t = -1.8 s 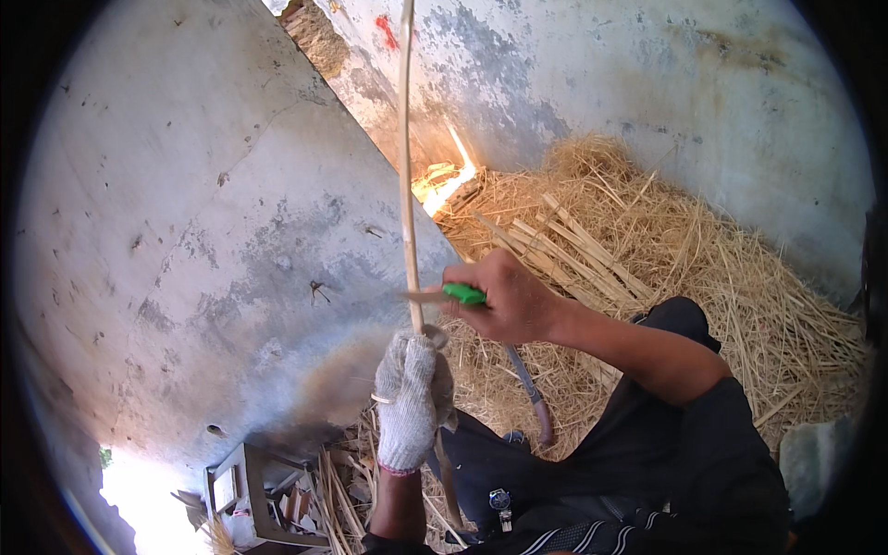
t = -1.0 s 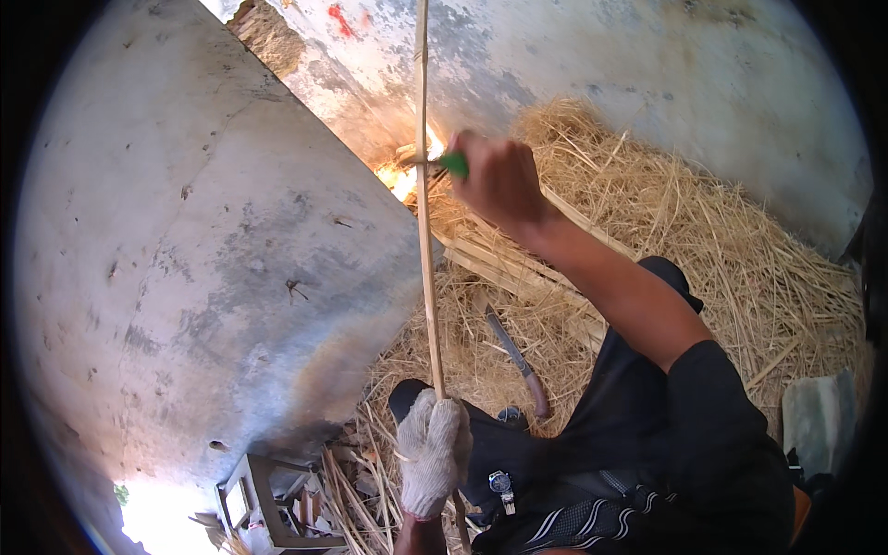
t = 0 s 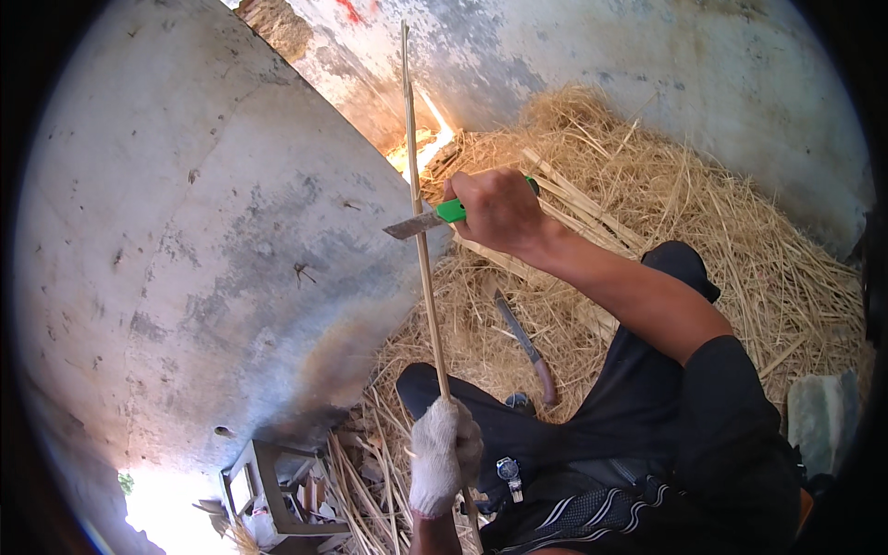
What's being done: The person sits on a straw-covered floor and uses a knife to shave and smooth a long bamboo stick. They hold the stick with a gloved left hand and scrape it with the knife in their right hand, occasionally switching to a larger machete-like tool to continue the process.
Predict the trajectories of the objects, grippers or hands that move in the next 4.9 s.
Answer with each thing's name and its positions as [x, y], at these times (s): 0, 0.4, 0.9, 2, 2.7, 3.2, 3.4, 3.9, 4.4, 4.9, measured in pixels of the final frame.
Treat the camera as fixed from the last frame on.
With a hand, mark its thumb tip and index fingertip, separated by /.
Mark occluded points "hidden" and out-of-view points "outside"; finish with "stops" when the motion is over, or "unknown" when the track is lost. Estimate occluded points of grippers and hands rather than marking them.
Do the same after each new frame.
long bamboo strip: [425, 271] [438, 297] [599, 309] [436, 256] [447, 262] [452, 260] [452, 263] [449, 259] [401, 300] [363, 277]
green utility knife: [455, 211] [457, 192] [548, 112] [500, 128] [508, 125] [511, 121] [509, 124] [501, 128] [515, 144] [541, 146]
left hand: [449, 401]/[459, 432] [458, 403]/[465, 430] [525, 466]/[523, 467] [457, 410]/[464, 415] [452, 409]/[471, 414] [455, 406]/[473, 413] [453, 408]/[471, 415] [429, 386]/[436, 388] [419, 415]/[429, 417] [305, 329]/[294, 313]
right hand: [449, 197]/[459, 199] [461, 181]/[476, 201] [535, 123]/[545, 136] [454, 140]/[447, 149] [459, 133]/[457, 142] [461, 131]/[456, 137] [458, 134]/[454, 143] [468, 132]/[476, 145] [495, 132]/[499, 141] [529, 111]/[530, 123]

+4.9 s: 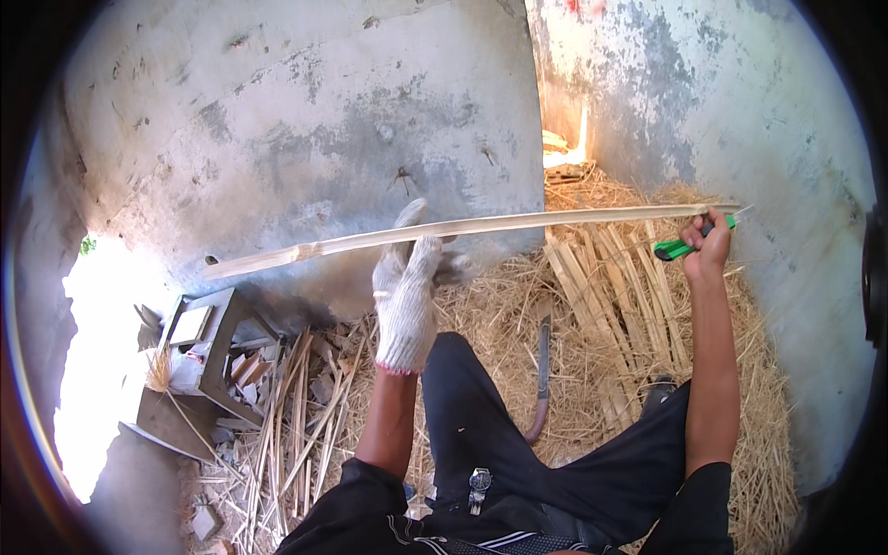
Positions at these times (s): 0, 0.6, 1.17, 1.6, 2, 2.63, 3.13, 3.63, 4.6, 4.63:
long bamboo strip: [479, 225] [480, 125] [585, 76] [610, 238] [576, 277] [548, 305] [532, 353] [504, 353] [519, 351] [517, 351]
green utility knife: [701, 239] [685, 219] [695, 207] [718, 208] [624, 235] [587, 265] [568, 254] [640, 233] [546, 284] [545, 281]
left hand: [432, 237]/[420, 211] [537, 170]/[549, 171] [594, 106]/[598, 114] [593, 261]/[587, 280] [577, 292]/[577, 297] [552, 285]/[569, 312] [541, 316]/[557, 341] [501, 351]/[518, 367] [528, 338]/[540, 351] [527, 337]/[540, 350]
right hand: [711, 206]/[706, 216] [650, 215]/[656, 230] [681, 211]/[682, 200] [707, 192]/[683, 205] [604, 245]/[598, 268] [576, 278]/[603, 276] [569, 259]/[587, 270] [634, 232]/[637, 256] [550, 279]/[564, 285] [548, 277]/[563, 283]

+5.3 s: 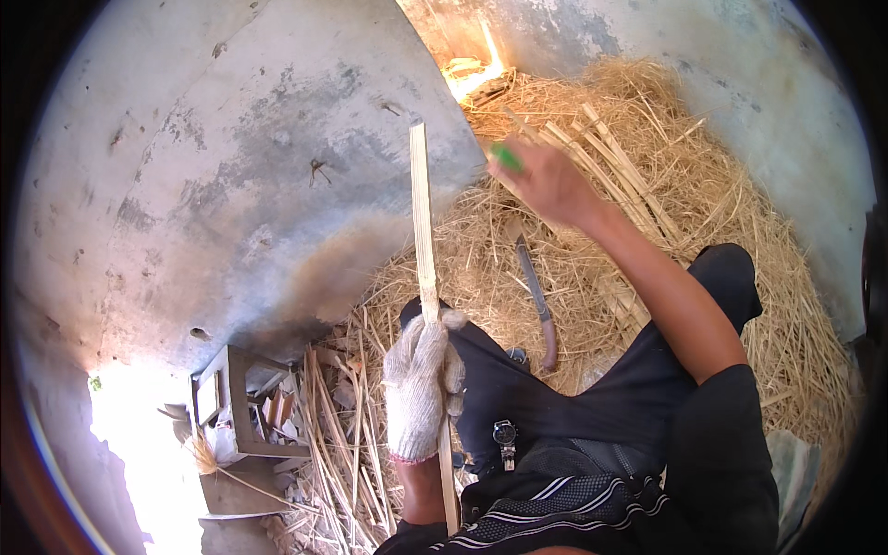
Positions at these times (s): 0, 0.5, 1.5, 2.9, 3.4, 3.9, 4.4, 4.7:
long bamboo strip: [431, 319] [461, 305] [485, 307] [470, 314] [491, 315] [451, 287] [471, 313] [513, 330]
green utility knife: [506, 157] [490, 255] [498, 151] [475, 221] [517, 135] [476, 225] [478, 189] [521, 120]
left hand: [436, 323]/[460, 323] [465, 310]/[485, 302] [489, 304]/[519, 307] [446, 305]/[487, 322] [481, 315]/[515, 334] [429, 293]/[469, 319] [460, 315]/[493, 344] [508, 344]/[529, 378]
right hand: [499, 163]/[519, 171] [480, 237]/[503, 243] [511, 147]/[518, 164] [479, 200]/[499, 208] [511, 149]/[523, 162] [475, 220]/[494, 230] [489, 184]/[506, 192] [528, 139]/[540, 153]

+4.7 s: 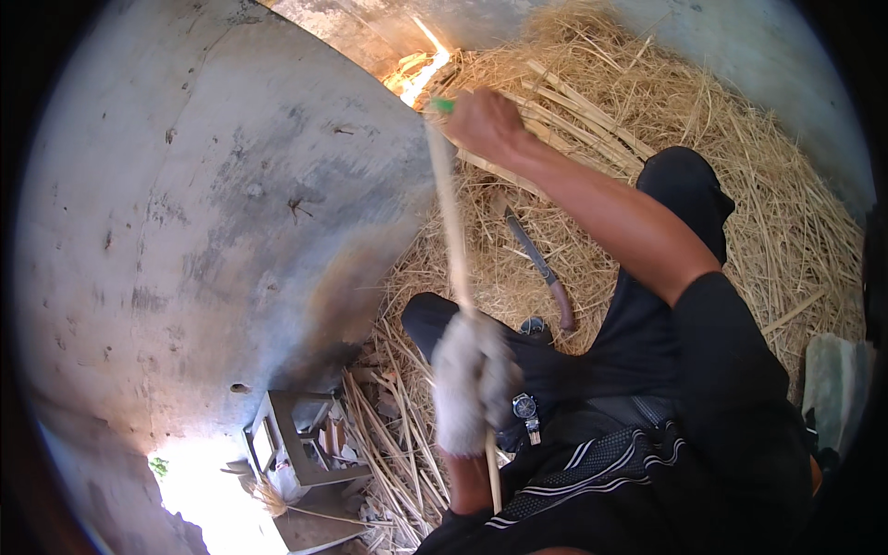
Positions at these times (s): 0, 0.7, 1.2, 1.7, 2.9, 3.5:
long bamboo strip: [466, 308] [396, 234] [489, 237] [417, 225] [451, 293] [427, 282]
green utility knife: [443, 105] [434, 178] [497, 45] [446, 152] [491, 87] [448, 212]
left hand: [465, 322]/[496, 350] [382, 253]/[427, 267] [485, 259]/[515, 302] [398, 232]/[437, 269] [449, 297]/[476, 321] [411, 282]/[437, 318]
right hand: [456, 120]/[473, 128] [428, 166]/[446, 174] [486, 62]/[500, 87] [434, 136]/[464, 147] [484, 102]/[497, 120] [451, 204]/[461, 204]

